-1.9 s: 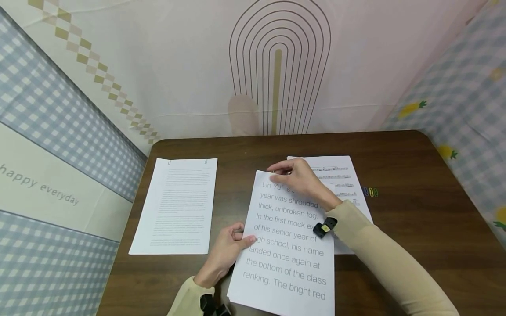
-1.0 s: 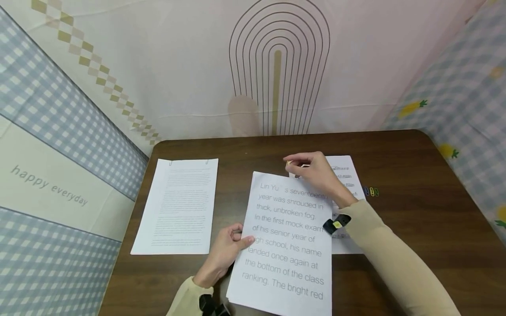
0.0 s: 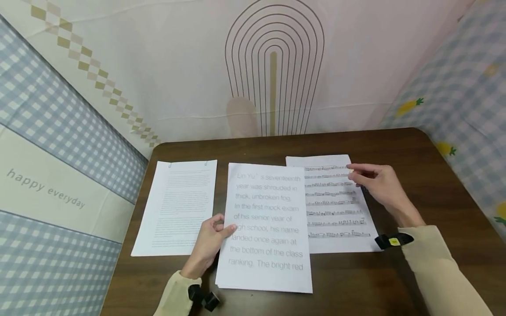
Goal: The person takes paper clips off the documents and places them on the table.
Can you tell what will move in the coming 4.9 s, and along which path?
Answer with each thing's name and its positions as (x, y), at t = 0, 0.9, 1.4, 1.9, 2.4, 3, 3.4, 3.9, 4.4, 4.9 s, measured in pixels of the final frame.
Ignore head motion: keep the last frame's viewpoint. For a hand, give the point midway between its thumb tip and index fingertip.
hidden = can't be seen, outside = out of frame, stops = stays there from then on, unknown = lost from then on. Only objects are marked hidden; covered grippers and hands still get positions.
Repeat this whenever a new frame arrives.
large-print text document: (266, 225) (251, 208) stops
yellow paper clip: (351, 171) (381, 181) (381, 187) (381, 187) (381, 189) stops
left hand: (238, 225) (224, 212) (226, 208) (227, 207) (228, 205) (228, 204) (227, 204) (224, 206) (187, 194) (158, 198)
right hand: (349, 170) (378, 180) (381, 184) (381, 185) (381, 186) (382, 185) (382, 184) (373, 182) (317, 195) (263, 224)

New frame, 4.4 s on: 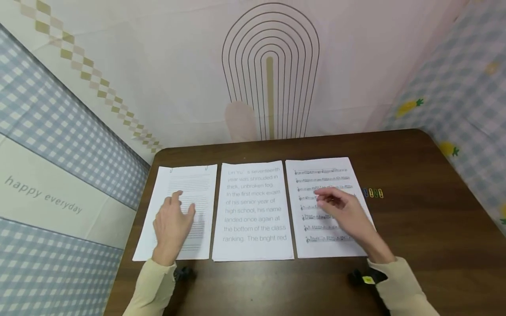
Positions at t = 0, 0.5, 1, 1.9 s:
green paper clip: (171, 170) (171, 170) (171, 170) (162, 163)
left hand: (188, 198) (159, 203) (159, 207) (147, 205)
right hand: (317, 198) (263, 228) (241, 240) (249, 232)

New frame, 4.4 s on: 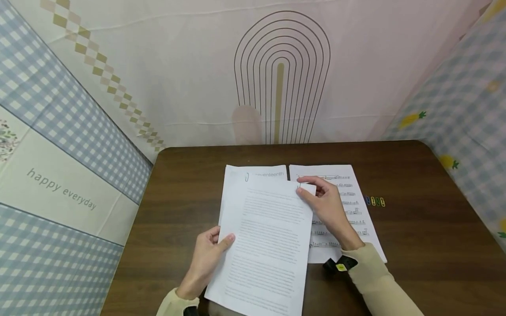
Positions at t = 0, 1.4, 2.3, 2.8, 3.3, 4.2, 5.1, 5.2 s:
small-print text document: (265, 243) (278, 252) (279, 253) (278, 252) (274, 251) stops
green paper clip: (300, 185) (305, 189) (311, 188) (325, 186) (349, 190) (384, 196) (387, 199) (387, 199)
green paper clip: (247, 176) (255, 188) (257, 189) (257, 190) (253, 188) stops
left hand: (235, 232) (249, 247) (251, 249) (250, 249) (248, 247) stops
right hand: (298, 185) (303, 191) (311, 186) (326, 184) (351, 188) (384, 193) (389, 197) (389, 197)

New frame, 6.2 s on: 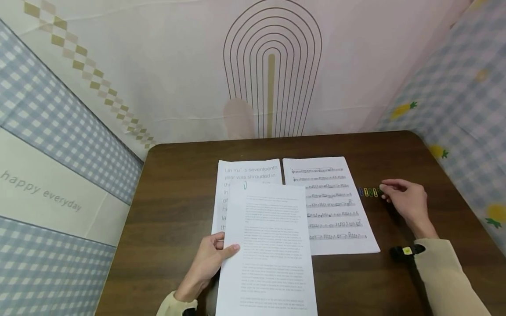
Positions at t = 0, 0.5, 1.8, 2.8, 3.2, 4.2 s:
green paper clip: (245, 184) (247, 185) (255, 187) stops
right hand: (382, 183) (352, 172) (260, 186) (255, 189) stops

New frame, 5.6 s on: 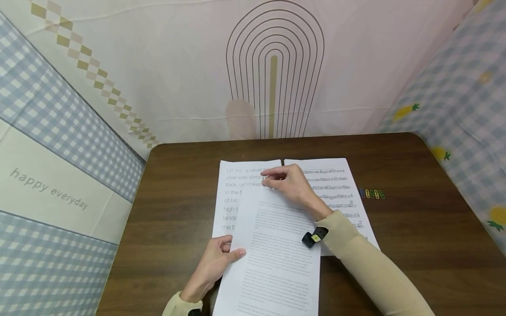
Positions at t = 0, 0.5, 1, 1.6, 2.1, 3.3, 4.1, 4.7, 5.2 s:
small-print text document: (273, 251) (269, 250) (265, 249) (257, 246) (252, 243) (201, 219) (171, 209) stops
green paper clip: (264, 178) (283, 173) (317, 174) (361, 180) (380, 183) (386, 192) stops
left hand: (247, 248) (243, 247) (239, 244) (231, 241) (226, 239) (176, 222) (146, 210) (147, 204) (149, 204)
right hand: (264, 179) (283, 174) (317, 173) (362, 178) (380, 182) (388, 189) (391, 187) stops

